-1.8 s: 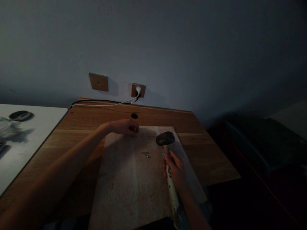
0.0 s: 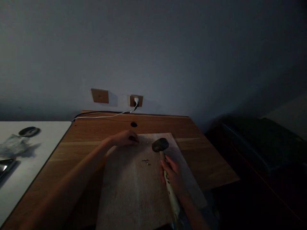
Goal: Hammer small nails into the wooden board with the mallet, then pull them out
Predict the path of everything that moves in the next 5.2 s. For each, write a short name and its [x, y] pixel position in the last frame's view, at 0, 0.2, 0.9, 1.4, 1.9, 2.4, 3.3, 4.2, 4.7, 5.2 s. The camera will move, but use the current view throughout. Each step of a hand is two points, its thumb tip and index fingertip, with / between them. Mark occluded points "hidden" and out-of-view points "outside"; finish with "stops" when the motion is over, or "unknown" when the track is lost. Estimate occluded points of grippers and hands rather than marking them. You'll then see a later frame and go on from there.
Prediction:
mallet with black head and white handle: [167, 178] [164, 175] [154, 166] [152, 169] [163, 181] [163, 185] [163, 184] [148, 167] [155, 172] [168, 180]
left hand: [137, 144]/[137, 144] [137, 145]/[138, 142] [134, 147]/[137, 145] [135, 149]/[136, 142] [137, 149]/[140, 145] [140, 158]/[144, 159] [131, 144]/[134, 142] [130, 146]/[133, 138] [131, 147]/[132, 140] [147, 165]/[147, 170]
right hand: [160, 158]/[160, 164] [157, 156]/[157, 163] [146, 146]/[143, 151] [143, 149]/[141, 153] [156, 161]/[154, 167] [157, 164]/[156, 168] [156, 165]/[155, 169] [136, 149]/[138, 153] [143, 156]/[144, 160] [159, 162]/[159, 165]

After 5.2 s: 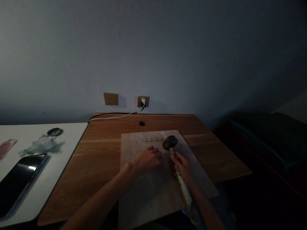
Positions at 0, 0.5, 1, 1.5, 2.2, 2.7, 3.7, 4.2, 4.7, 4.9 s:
mallet with black head and white handle: [179, 174] [178, 174] [178, 173] [178, 173] [154, 164] [166, 175] [161, 184] stops
light wooden board: [159, 171] [159, 171] [159, 171] [159, 171] [159, 171] [159, 171] [156, 168] [198, 153] [205, 152] [202, 153]
left hand: [158, 159]/[158, 163] [135, 141]/[137, 140] [136, 142]/[138, 142] [137, 140]/[136, 139] [135, 142]/[138, 139] [137, 145]/[137, 136] [123, 162]/[126, 152] [168, 149]/[169, 145] [205, 177]/[200, 165] [200, 175]/[195, 165]
right hand: [169, 154]/[169, 158] [170, 155]/[170, 160] [169, 155]/[171, 162] [170, 155]/[171, 161] [144, 146]/[146, 152] [159, 153]/[156, 156] [201, 193]/[193, 181] [234, 171]/[230, 163] unknown

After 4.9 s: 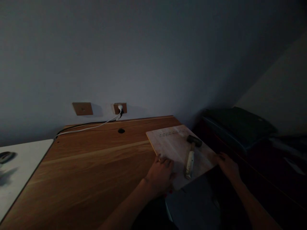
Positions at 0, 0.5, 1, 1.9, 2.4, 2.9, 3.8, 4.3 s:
light wooden board: [180, 152] [128, 189] stops
bunch of small metal nails: hidden hidden hidden hidden hidden [105, 155] [110, 154] [113, 153]
left hand: [177, 175]/[173, 166] [103, 199]/[112, 187] [104, 161]/[108, 156] [105, 159]/[109, 158] [111, 158]/[110, 161] [105, 150]/[105, 155] [116, 153]/[115, 156] [114, 146]/[115, 151]
right hand: [215, 155]/[216, 154] [195, 179]/[193, 173] [150, 148]/[151, 149] [139, 147]/[138, 151] [139, 147]/[135, 151] [132, 151]/[131, 153] [128, 152]/[124, 154] [129, 152]/[126, 157]

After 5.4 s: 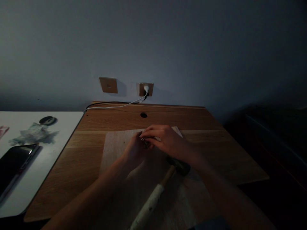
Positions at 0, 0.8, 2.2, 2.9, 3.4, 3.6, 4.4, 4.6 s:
light wooden board: [148, 176] [148, 176] [153, 175] [111, 163] [113, 163] [126, 159] [151, 176] [150, 176]
right hand: [148, 138]/[140, 139] [183, 170]/[175, 164] [201, 179]/[200, 169] [169, 189]/[165, 175] [164, 181]/[160, 171] [174, 174]/[171, 165] [210, 191]/[205, 187] [206, 190]/[202, 182]

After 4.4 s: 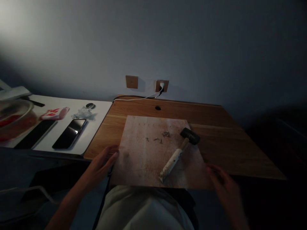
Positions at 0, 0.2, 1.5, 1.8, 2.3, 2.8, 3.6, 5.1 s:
mallet with black head and white handle: [179, 151] [179, 151] [179, 151] [177, 154] [196, 164] [197, 163] [199, 161] [200, 161]
left hand: [117, 154]/[120, 151] [116, 154]/[117, 148] [132, 154]/[132, 145] [154, 157]/[157, 140] [177, 144]/[180, 137] [170, 139]/[174, 138] [167, 139]/[172, 140] [178, 124]/[177, 121]
right hand: [208, 168]/[205, 168] [205, 167]/[204, 165] [188, 166]/[188, 157] [173, 160]/[170, 156] [194, 170]/[184, 171] unknown

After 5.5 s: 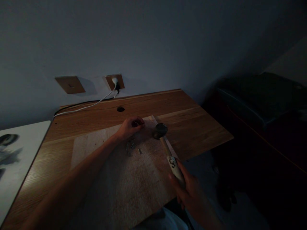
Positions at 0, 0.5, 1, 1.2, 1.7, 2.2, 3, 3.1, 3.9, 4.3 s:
mallet with black head and white handle: [172, 163] [172, 163] [172, 163] [172, 163] [173, 161] [164, 150] [167, 150] [167, 150] stops
left hand: [144, 126]/[143, 124] [142, 128]/[144, 127] [140, 129]/[145, 127] [143, 129]/[144, 125] [143, 131]/[146, 125] [144, 132]/[144, 120] [146, 133]/[144, 122] [145, 132]/[144, 124] [144, 132]/[145, 121] [133, 137]/[134, 135]
right hand: [170, 173]/[170, 161] [170, 173]/[170, 160] [170, 172]/[170, 160] [170, 173]/[170, 161] [171, 170]/[171, 158] [162, 156]/[162, 145] unknown

